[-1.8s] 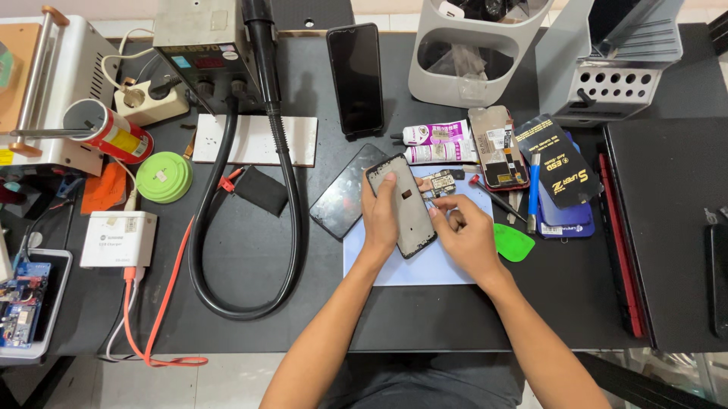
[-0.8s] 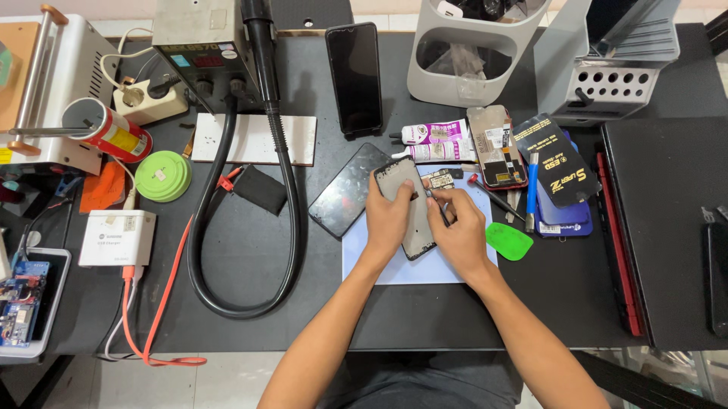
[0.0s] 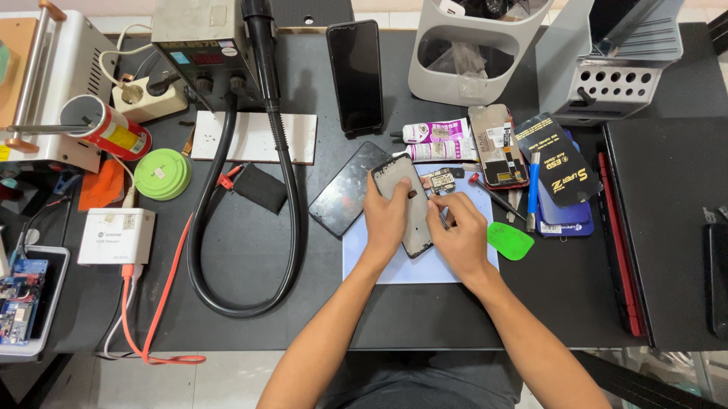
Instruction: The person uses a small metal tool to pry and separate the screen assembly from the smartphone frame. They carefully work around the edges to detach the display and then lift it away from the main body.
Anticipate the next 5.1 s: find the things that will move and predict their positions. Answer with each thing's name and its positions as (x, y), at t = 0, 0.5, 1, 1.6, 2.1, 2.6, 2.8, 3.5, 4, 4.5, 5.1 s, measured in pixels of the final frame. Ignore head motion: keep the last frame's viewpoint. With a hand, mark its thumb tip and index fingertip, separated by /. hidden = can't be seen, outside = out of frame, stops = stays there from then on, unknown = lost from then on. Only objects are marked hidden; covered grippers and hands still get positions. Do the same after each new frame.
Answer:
right hand: (429, 206)/(432, 198) (428, 201)/(431, 197) (435, 214)/(440, 212) (432, 213)/(437, 211) (433, 207)/(438, 203) (431, 207)/(436, 202) (430, 205)/(432, 204) (431, 206)/(435, 201) (427, 202)/(429, 199) (427, 205)/(431, 203) (441, 202)/(445, 199)

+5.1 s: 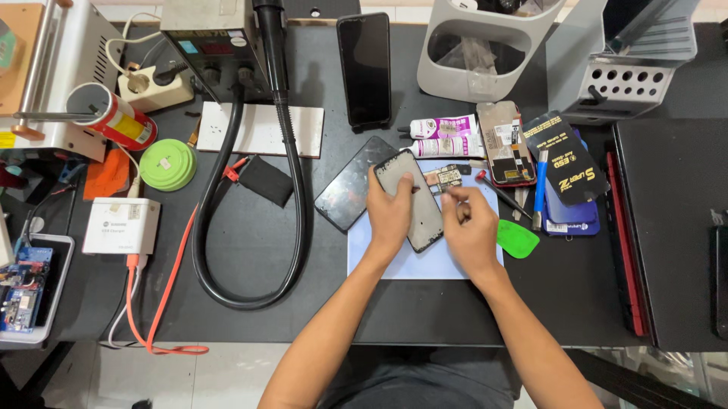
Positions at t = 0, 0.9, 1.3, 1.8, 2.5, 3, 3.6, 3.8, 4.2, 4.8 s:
small metal pry tool: (461, 207) (450, 195) (450, 195) (450, 196) (457, 191) (456, 196) (458, 196) (461, 192) (457, 199) (457, 198)
left hand: (408, 174)/(400, 168) (405, 173)/(412, 167) (410, 181)/(412, 174) (406, 174)/(406, 170) (421, 182)/(419, 175) (413, 178)/(414, 171) (412, 175)/(411, 167) (419, 179)/(418, 172) (408, 174)/(411, 169) (402, 173)/(404, 165)
right hand: (446, 199)/(450, 196) (428, 190)/(428, 193) (430, 186)/(436, 199) (427, 197)/(426, 191) (434, 180)/(442, 200) (433, 195)/(435, 195) (433, 199)/(433, 192) (432, 183)/(438, 192) (434, 206)/(431, 194) (433, 204)/(429, 197)

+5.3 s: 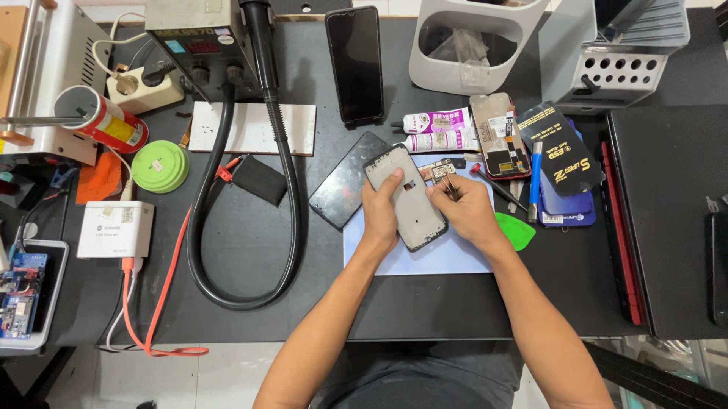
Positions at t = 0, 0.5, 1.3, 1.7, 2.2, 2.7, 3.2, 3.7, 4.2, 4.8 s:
smartphone frame with grey inner plate: (406, 198) (405, 200) (410, 202) (405, 198) (410, 202) (405, 199) (411, 203) (404, 198) (414, 202) (421, 210)
small metal pry tool: (452, 191) (452, 194) (450, 191) (450, 196) (448, 193) (449, 195) (449, 191) (451, 189) (458, 184) (465, 180)
left hand: (399, 172)/(409, 166) (395, 169)/(402, 163) (404, 169)/(408, 161) (395, 168)/(399, 162) (405, 172)/(409, 163) (396, 168)/(402, 165) (405, 171)/(409, 165) (399, 166)/(401, 159) (413, 172)/(415, 165) (426, 182)/(431, 171)
right hand: (425, 187)/(432, 197) (429, 198)/(427, 198) (427, 183)/(432, 198) (431, 199)/(432, 202) (429, 185)/(436, 200) (431, 198)/(430, 202) (428, 181)/(438, 205) (426, 187)/(428, 190) (428, 178)/(436, 185) (437, 177)/(446, 170)

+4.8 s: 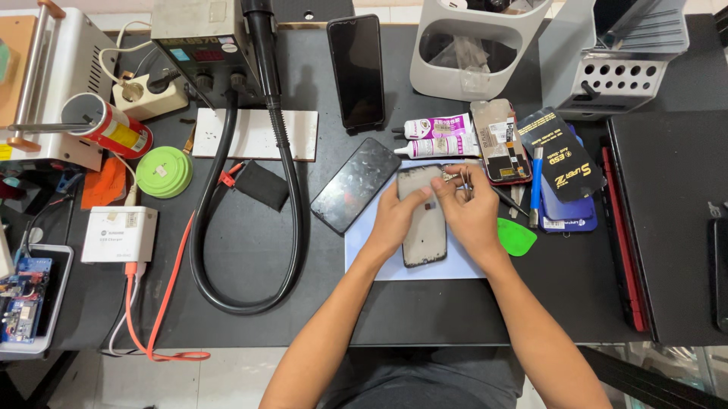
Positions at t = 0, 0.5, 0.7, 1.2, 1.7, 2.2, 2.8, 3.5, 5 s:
small metal pry tool: (466, 185) (463, 182) (467, 187) (473, 183) (467, 171) (460, 192) (454, 196) (457, 190) (461, 190)
left hand: (428, 187)/(432, 176) (433, 193)/(438, 179) (433, 194)/(438, 181) (428, 192)/(436, 183) (422, 187)/(423, 169) (415, 178)/(412, 154) (416, 183)/(414, 160) (417, 181)/(415, 160) (419, 191)/(421, 170)
right hand: (438, 182)/(447, 175) (449, 178)/(454, 181) (456, 174)/(458, 178) (447, 178)/(450, 180) (465, 173)/(449, 165) (443, 183)/(447, 161) (435, 191)/(435, 181) (439, 188)/(432, 183) (438, 185)/(433, 173)

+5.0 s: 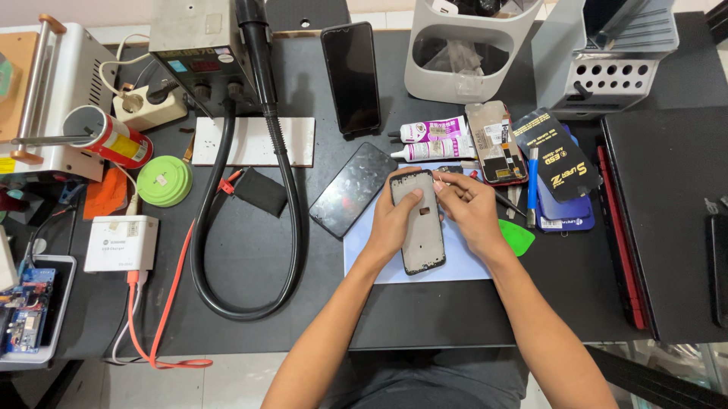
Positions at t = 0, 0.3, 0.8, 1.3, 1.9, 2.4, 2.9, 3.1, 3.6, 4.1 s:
small metal pry tool: (460, 192) (460, 190) (459, 191) (459, 192) (459, 193) (457, 194) (456, 198) (460, 196) (463, 194) (477, 179)
right hand: (437, 187)/(431, 175) (440, 186)/(432, 176) (439, 188)/(432, 175) (437, 186)/(432, 176) (437, 188)/(432, 178) (437, 186)/(432, 176) (435, 188)/(435, 176) (437, 187)/(434, 175) (440, 186)/(438, 180) (464, 170)/(453, 175)

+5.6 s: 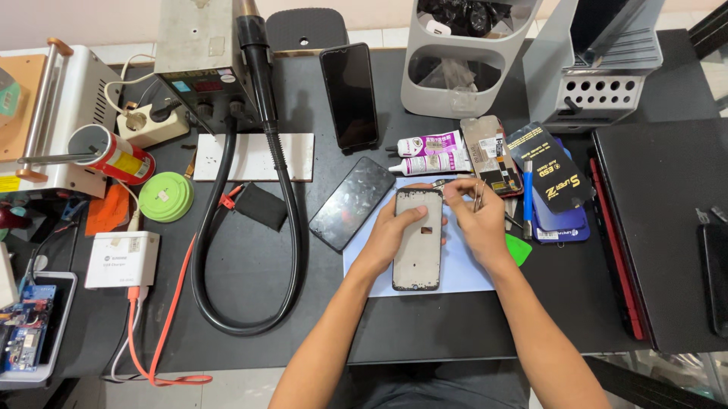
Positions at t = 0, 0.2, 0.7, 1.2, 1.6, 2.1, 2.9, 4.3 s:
small metal pry tool: (473, 198) (465, 203) (476, 193) (456, 203) (463, 202) (469, 201) (494, 190) (445, 204)
right hand: (448, 191)/(449, 188) (441, 194)/(445, 195) (461, 183)/(458, 191) (442, 196)/(446, 196) (448, 191)/(452, 190) (454, 189)/(457, 191) (480, 176)/(476, 185) (438, 202)/(444, 197)

